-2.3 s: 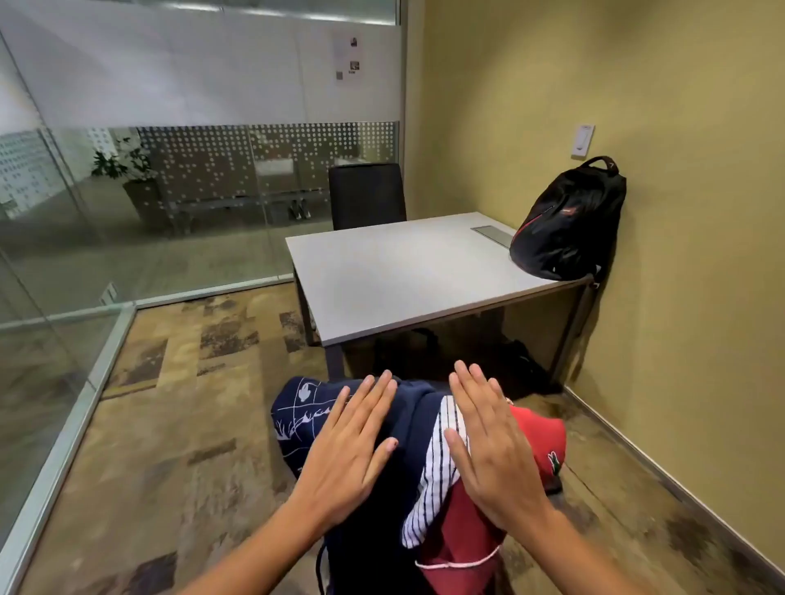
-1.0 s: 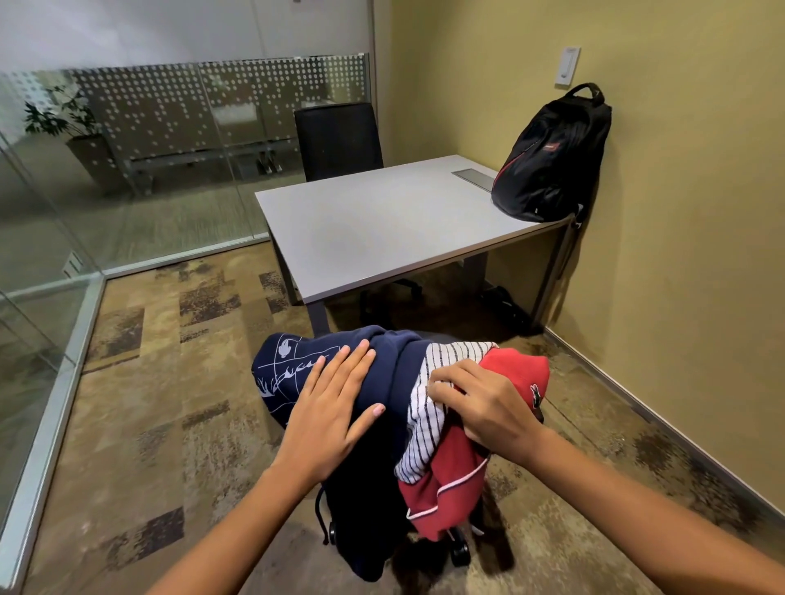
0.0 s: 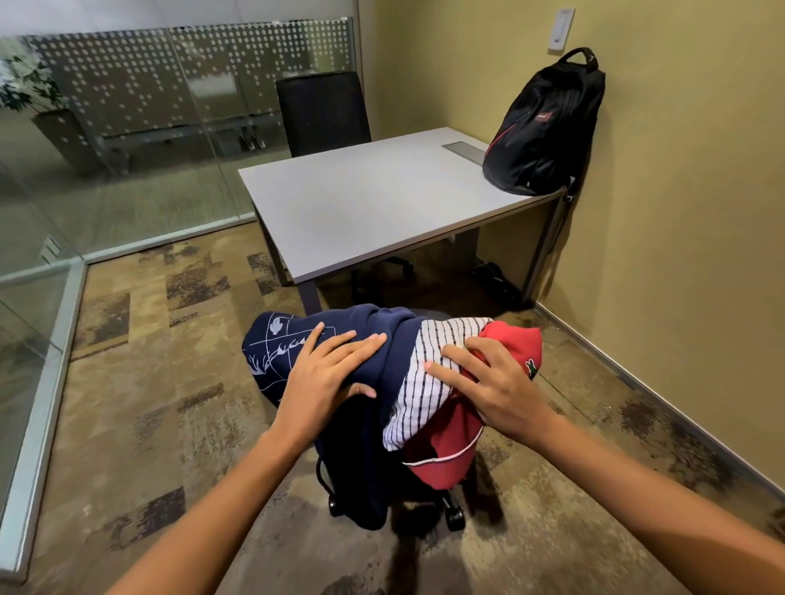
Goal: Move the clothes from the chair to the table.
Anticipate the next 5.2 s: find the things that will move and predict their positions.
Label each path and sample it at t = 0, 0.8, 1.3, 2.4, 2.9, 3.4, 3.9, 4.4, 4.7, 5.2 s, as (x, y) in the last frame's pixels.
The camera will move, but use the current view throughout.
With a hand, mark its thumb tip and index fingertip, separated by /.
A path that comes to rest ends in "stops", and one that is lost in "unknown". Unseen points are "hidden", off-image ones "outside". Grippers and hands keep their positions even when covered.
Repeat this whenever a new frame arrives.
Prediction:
bundle of navy and red clothes: (383, 386) (371, 400) (359, 382) (404, 370) (651, 339) outside (755, 260) (678, 175) (634, 147) (555, 111)
black and white striped cloth: (427, 374) (400, 374) (393, 370) (457, 403) outside outside outside (743, 141) (686, 110) (586, 83)
left hand: (379, 384)/(378, 333) (342, 325)/(361, 298) (345, 324)/(365, 307) (380, 359)/(398, 278) (591, 276)/(637, 221) (743, 255)/(780, 225) (678, 218)/(718, 195) (628, 149)/(648, 133) (589, 125)/(600, 110) (512, 80)/(518, 64)
right hand: (461, 368)/(433, 356) (460, 329)/(437, 311) (419, 347)/(404, 291) (505, 321)/(473, 282) outside/(774, 225) outside outside (714, 156)/(694, 135) (654, 125)/(638, 107) (568, 69)/(551, 56)

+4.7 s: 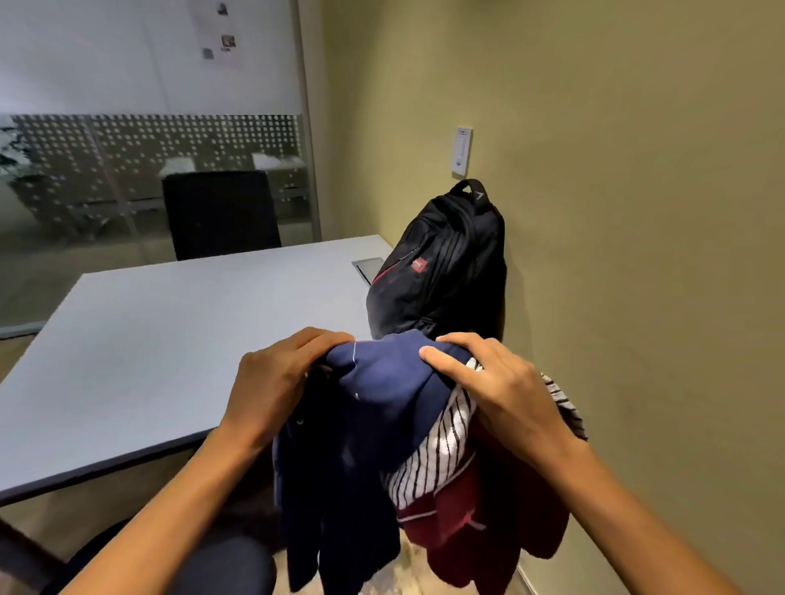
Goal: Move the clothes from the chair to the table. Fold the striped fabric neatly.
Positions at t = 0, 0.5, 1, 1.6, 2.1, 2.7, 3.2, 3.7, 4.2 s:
bundle of navy and red clothes: (399, 442) (319, 315) (212, 232) (223, 325) (223, 328) (201, 342) (118, 352) (79, 359) (77, 356)
black and white striped cloth: (446, 438) (351, 284) (237, 206) (264, 302) (277, 297) (253, 312) (170, 310) (134, 304) (143, 309)
left hand: (327, 367)/(352, 338) (233, 249)/(253, 222) (141, 162)/(157, 142) (188, 293)/(199, 284) (232, 308)/(222, 298) (197, 330)/(184, 320) (115, 334)/(92, 330) (90, 331)/(59, 334) (109, 319)/(87, 319)
right hand: (475, 374)/(427, 342) (359, 232)/(321, 212) (250, 167)/(223, 149) (270, 314)/(239, 293) (260, 302)/(253, 295) (227, 313)/(227, 300) (146, 315)/(140, 302) (112, 308)/(98, 300) (143, 288)/(142, 291)

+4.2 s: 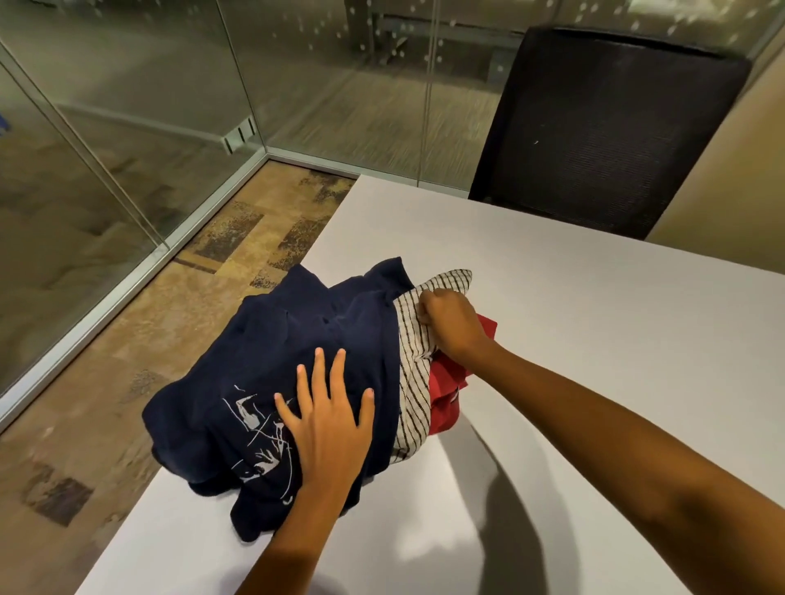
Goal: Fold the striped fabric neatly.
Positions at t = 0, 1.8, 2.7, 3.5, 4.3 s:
bundle of navy and red clothes: (313, 380) (353, 393) stops
black and white striped cloth: (417, 350) (620, 544) (604, 575) outside outside
left hand: (367, 391)/(339, 358) (552, 564)/(544, 532) (498, 546)/(512, 508) (480, 544)/(488, 544) outside
right hand: (432, 308)/(428, 308) (663, 558)/(653, 526) (634, 500)/(607, 444) outside outside

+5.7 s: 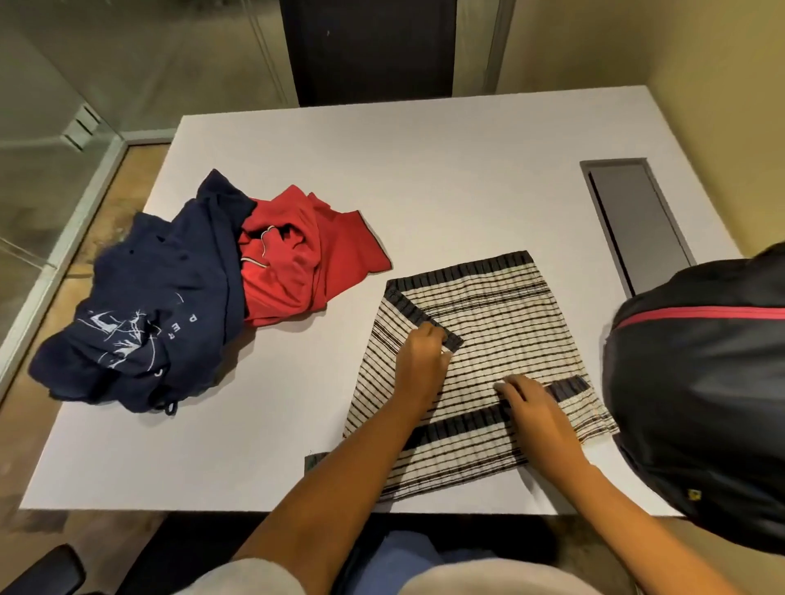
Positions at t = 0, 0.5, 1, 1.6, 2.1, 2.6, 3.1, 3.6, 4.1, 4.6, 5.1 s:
black and white striped cloth: (469, 368) (461, 371) (445, 372) (438, 371) (437, 332) (434, 324) (432, 375) (432, 418) stops
left hand: (444, 361)/(439, 346) (371, 307)/(369, 304) (352, 389)/(347, 381) (307, 448)/(315, 447) (280, 313)/(296, 299) (370, 329)/(365, 309) (361, 395)/(352, 366) (336, 409)/(327, 383) (305, 365)/(308, 359) (291, 379)/(293, 374) (273, 384)/(275, 381)
right hand: (520, 428)/(507, 393) (533, 435)/(515, 400) (549, 433)/(522, 406) (597, 425)/(570, 407) (579, 284)/(561, 274) (462, 302)/(463, 275) (457, 379)/(455, 346) (486, 391)/(474, 361) (549, 342)/(533, 334) (561, 358)/(548, 346) (560, 347)/(565, 345)

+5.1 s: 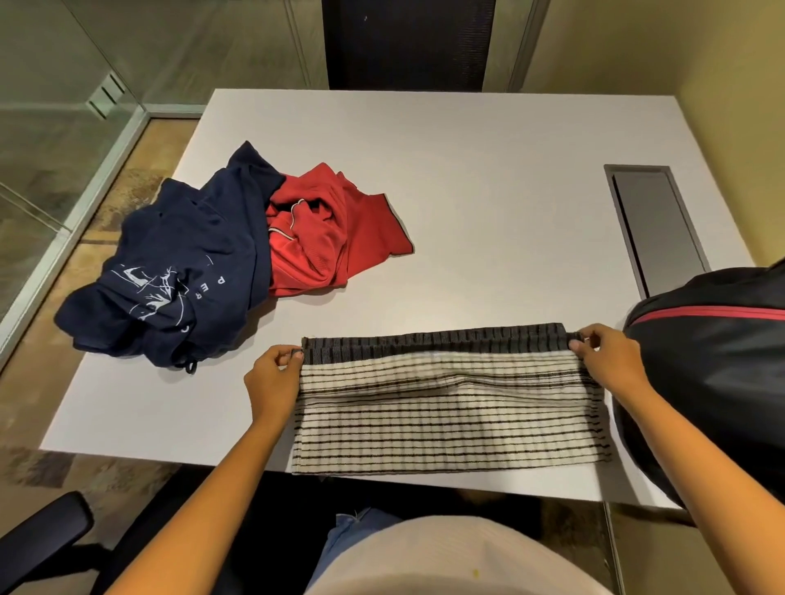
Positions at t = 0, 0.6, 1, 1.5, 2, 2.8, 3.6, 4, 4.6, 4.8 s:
black and white striped cloth: (444, 400) (441, 399) (440, 404) (434, 310) (430, 343) (431, 368) (425, 372) (408, 373) (390, 375) (389, 376)
left hand: (294, 350)/(296, 348) (306, 341)/(306, 337) (302, 340)/(305, 331) (277, 272)/(274, 270) (294, 413)/(294, 414) (367, 387)/(349, 361) (368, 386)/(344, 363) (385, 369)/(364, 329) (366, 345)/(387, 337) (357, 355)/(380, 328)
right hand: (574, 339)/(579, 337) (567, 346)/(547, 320) (572, 345)/(558, 334) (610, 259)/(601, 255) (608, 384)/(594, 367) (467, 394)/(474, 358) (559, 377)/(565, 366) (515, 346)/(515, 329) (406, 400)/(405, 381) (426, 408)/(420, 388)

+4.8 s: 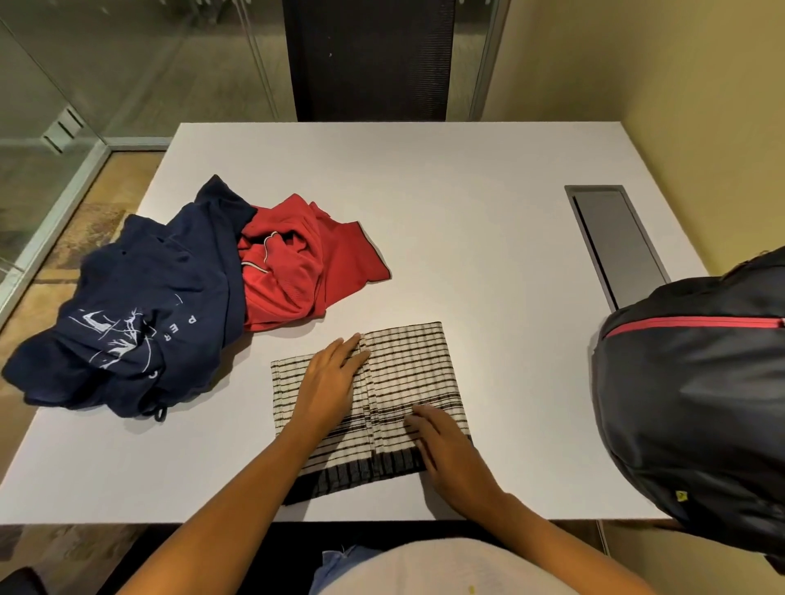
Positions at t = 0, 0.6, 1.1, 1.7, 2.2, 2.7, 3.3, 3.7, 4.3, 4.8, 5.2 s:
black and white striped cloth: (374, 407) (414, 411) (418, 402) (434, 373) (433, 399) (433, 397) (429, 394) (431, 388) (436, 360) (432, 376) (431, 391)
left hand: (340, 388)/(363, 358) (362, 394)/(375, 371) (369, 362)/(375, 356) (361, 362)/(368, 354) (360, 468)/(375, 445) (406, 403)/(395, 368) (407, 357)/(394, 324) (389, 340)/(389, 316) (375, 304)/(385, 298) (360, 375)/(371, 369) (363, 415)/(371, 407)
right hand: (415, 439)/(407, 418) (463, 395)/(463, 377) (482, 414)/(471, 399) (522, 365)/(513, 340) (505, 493)/(494, 457) (444, 412)/(463, 372) (439, 357)/(460, 324) (484, 361)/(470, 318) (505, 318)/(486, 304) (497, 402)/(484, 379) (491, 432)/(486, 412)

